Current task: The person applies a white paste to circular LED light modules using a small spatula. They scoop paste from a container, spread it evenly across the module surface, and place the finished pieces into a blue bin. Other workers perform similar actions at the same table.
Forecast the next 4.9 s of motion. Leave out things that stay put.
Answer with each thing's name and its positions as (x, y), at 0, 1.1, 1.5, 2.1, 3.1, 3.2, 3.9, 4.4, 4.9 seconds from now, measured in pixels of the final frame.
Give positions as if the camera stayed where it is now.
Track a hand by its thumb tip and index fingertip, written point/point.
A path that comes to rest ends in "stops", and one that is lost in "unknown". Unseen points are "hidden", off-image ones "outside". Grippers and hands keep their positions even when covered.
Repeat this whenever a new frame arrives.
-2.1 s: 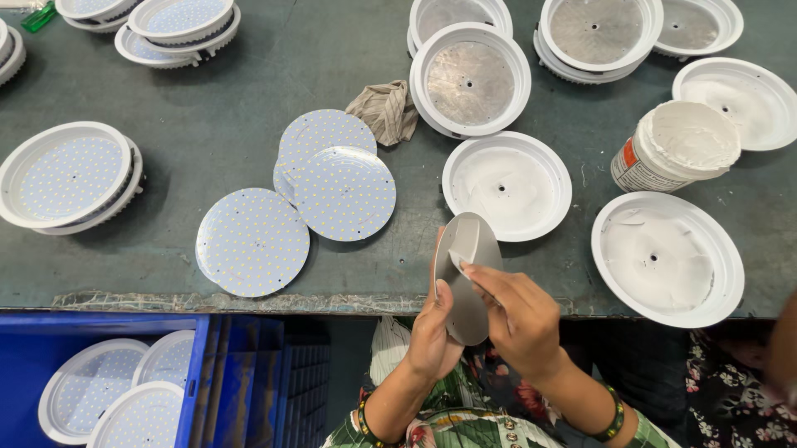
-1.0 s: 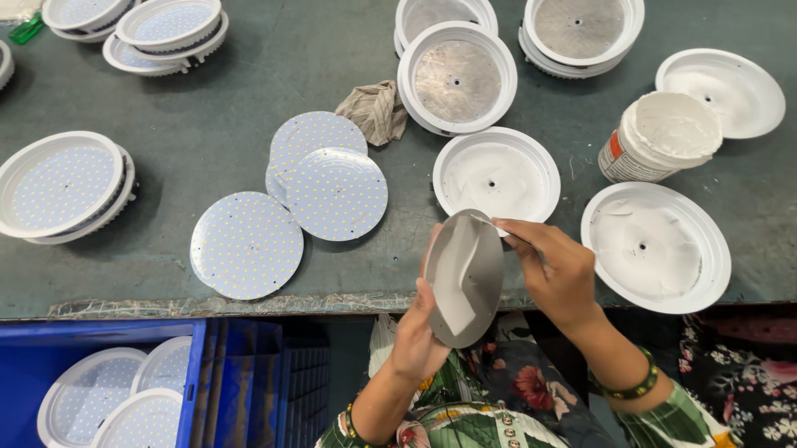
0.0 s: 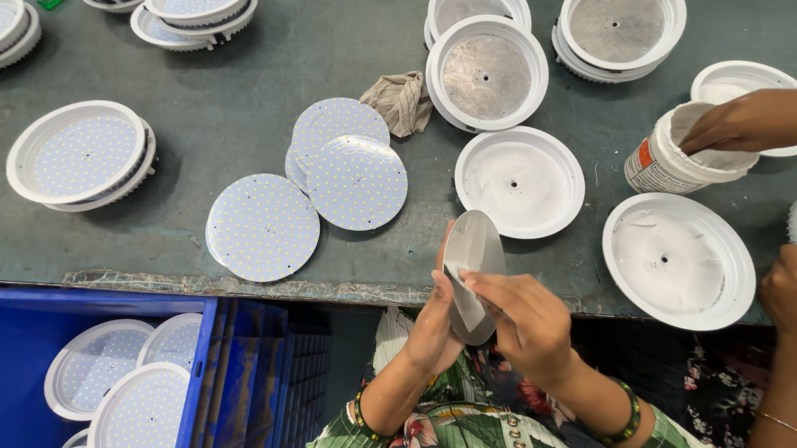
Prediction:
small metal spatula: (461, 276) (514, 259) (535, 284) (494, 323) (493, 315) (495, 331) (514, 292) (529, 341) outside
round LED board: (473, 276) (489, 289) (492, 285) (473, 265) (474, 269) (477, 268) (486, 260) (486, 261) (746, 261)
left hand: (432, 270)/(452, 228) (427, 271)/(465, 249) (427, 272)/(472, 254) (414, 279)/(447, 249) (416, 275)/(451, 249) (417, 270)/(455, 248) (424, 263)/(459, 236) (419, 253)/(461, 231) (708, 212)/(711, 177)
right hand: (489, 297)/(476, 280) (544, 275)/(526, 263) (556, 301)/(541, 289) (508, 344)/(498, 322) (519, 333)/(503, 318) (518, 348)/(505, 334) (542, 306)/(526, 290) (558, 357)/(547, 341) outside

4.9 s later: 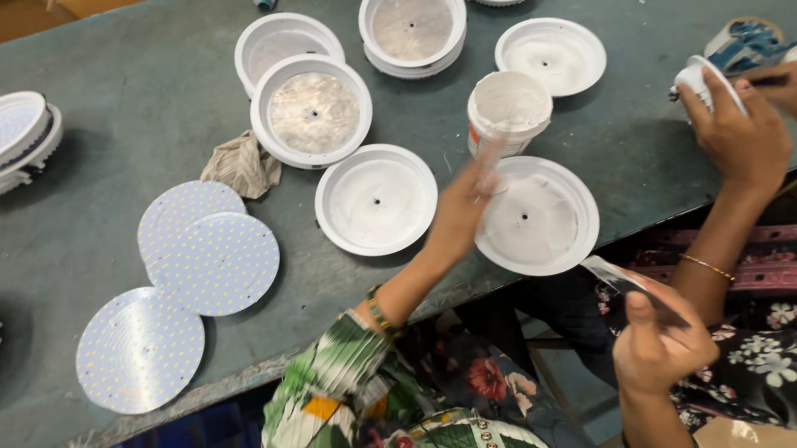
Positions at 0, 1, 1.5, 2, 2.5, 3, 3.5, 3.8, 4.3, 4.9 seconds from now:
small metal spatula: (626, 284) hidden hidden hidden (554, 146) (513, 83) (500, 108) (535, 83) (524, 97) (446, 162)
round LED board: (528, 217) (80, 282) outside outside stops
round LED board: (220, 264) (220, 264) (220, 264) (220, 264) (199, 259) (193, 315) (230, 318) (251, 312) (301, 292) (408, 259)
white round lamp housing: (534, 215) (449, 269) outside outside stops
left hand: (496, 181)/(495, 147) (398, 325)/(402, 297) outside outside (227, 299)/(217, 253) (188, 311)/(161, 286) (215, 323)/(211, 303) (232, 312)/(235, 294) (258, 313)/(274, 296) (354, 261)/(394, 243)

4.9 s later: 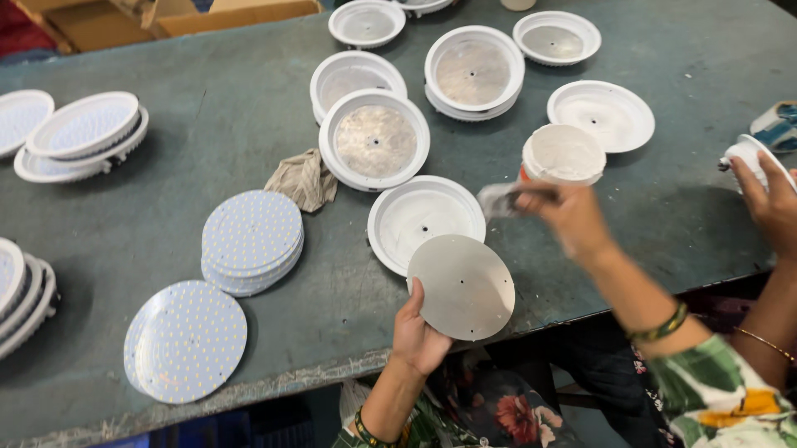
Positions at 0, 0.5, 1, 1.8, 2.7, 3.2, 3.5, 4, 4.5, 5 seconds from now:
small metal spatula: (513, 198) (421, 320) (412, 315) (409, 340) (427, 335) (450, 298) (448, 337) (443, 311) (441, 340) (416, 284)
round LED board: (461, 286) (437, 303) (433, 312) (434, 316) (440, 330) (435, 334) (424, 335) (427, 339) (411, 314) (423, 322)
left hand: (414, 280)/(453, 268) (387, 304)/(433, 292) (400, 315)/(422, 285) (372, 309)/(394, 268) (379, 320)/(403, 280) (365, 317)/(397, 282) (355, 319)/(383, 284) (364, 321)/(390, 287) (355, 320)/(369, 279) (359, 322)/(376, 283)
right hand: (524, 200)/(517, 186) (453, 337)/(424, 323) (451, 330)/(427, 313) (444, 356)/(420, 343) (466, 344)/(437, 336) (479, 320)/(461, 308) (478, 352)/(452, 342) (477, 318)/(450, 312) (466, 355)/(447, 342) (447, 299)/(426, 288)

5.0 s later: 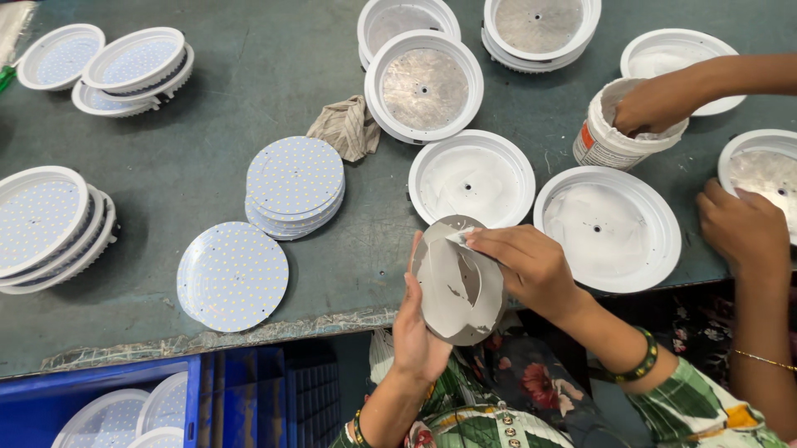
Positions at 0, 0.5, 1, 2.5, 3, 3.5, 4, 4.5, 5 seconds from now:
small metal spatula: (464, 238) (465, 332) (467, 283) hidden hidden (510, 276) (585, 246) (663, 79) (625, 104)
round LED board: (458, 280) (444, 274) (441, 273) (468, 201) (63, 163) (39, 201) stops
round LED board: (234, 276) (234, 276) (234, 276) (234, 276) (234, 276) (234, 276) (230, 262) (240, 252) (313, 257)
white round lamp housing: (471, 184) (471, 184) (471, 184) (466, 204) (33, 166) (50, 197) stops
left hand: (403, 271)/(419, 235) (390, 270)/(405, 232) (389, 272)/(403, 233) (456, 252)/(466, 225) (85, 198)/(74, 179) (102, 191)/(54, 173) (306, 286)/(270, 241) (277, 258)/(257, 238) unknown
right hand: (495, 256)/(475, 242) (488, 346)/(477, 337) (497, 293)/(477, 281) unknown

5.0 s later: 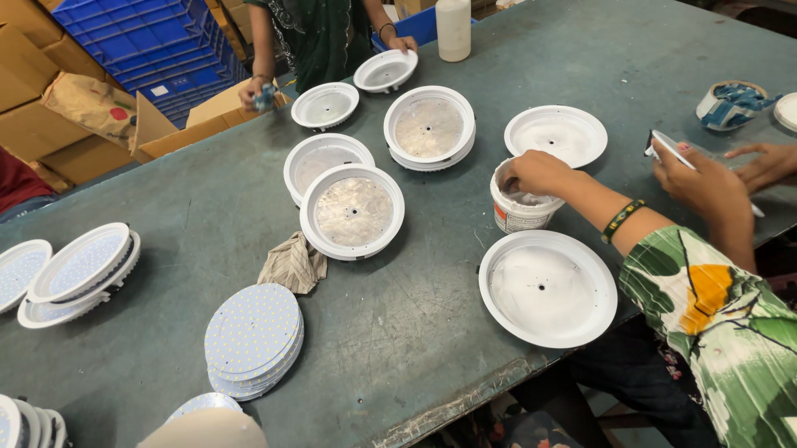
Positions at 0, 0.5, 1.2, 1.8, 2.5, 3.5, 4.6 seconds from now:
small metal spatula: (512, 184) (537, 179) (469, 267) (425, 327) (399, 407) (425, 444) (439, 447)
round LED board: (274, 419) (364, 397) (462, 340) (427, 379) (401, 388) (410, 393) (405, 384)
right hand: (516, 191)/(504, 188) (538, 184)/(529, 176) (484, 272)/(475, 258) (454, 348)/(431, 340) (436, 407)/(405, 400) outside/(436, 447) (471, 447)/(447, 443)

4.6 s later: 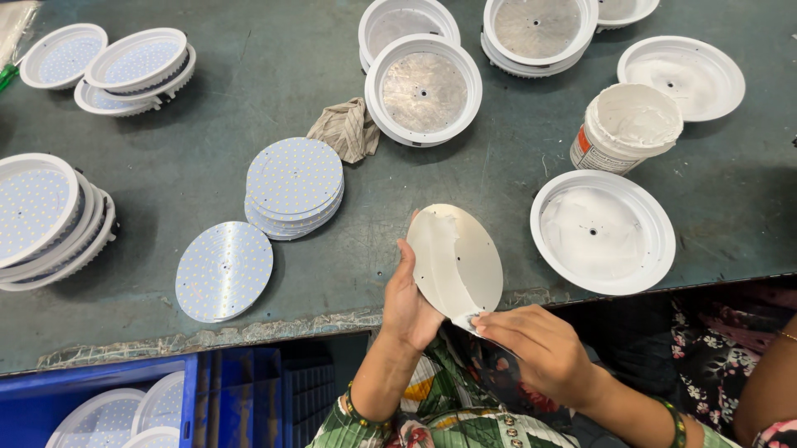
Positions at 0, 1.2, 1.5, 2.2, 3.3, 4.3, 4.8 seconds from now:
small metal spatula: (476, 325) (503, 264) (488, 285) (479, 238) (466, 250) (471, 274) (469, 248)
round LED board: (455, 264) (462, 262) (449, 250) (469, 274) (446, 258) (447, 240) (449, 237)
left hand: (398, 242)/(427, 214) (407, 255)/(428, 222) (406, 251)/(411, 216) (420, 254)/(445, 225) (397, 252)/(412, 216) (396, 233)/(411, 200) (402, 231)/(418, 197)
right hand: (505, 335)/(488, 323) (534, 280)/(512, 265) (509, 298)/(492, 279) (511, 246)/(489, 243) (495, 258)/(484, 246) (499, 280)/(483, 260) (499, 260)/(482, 246)

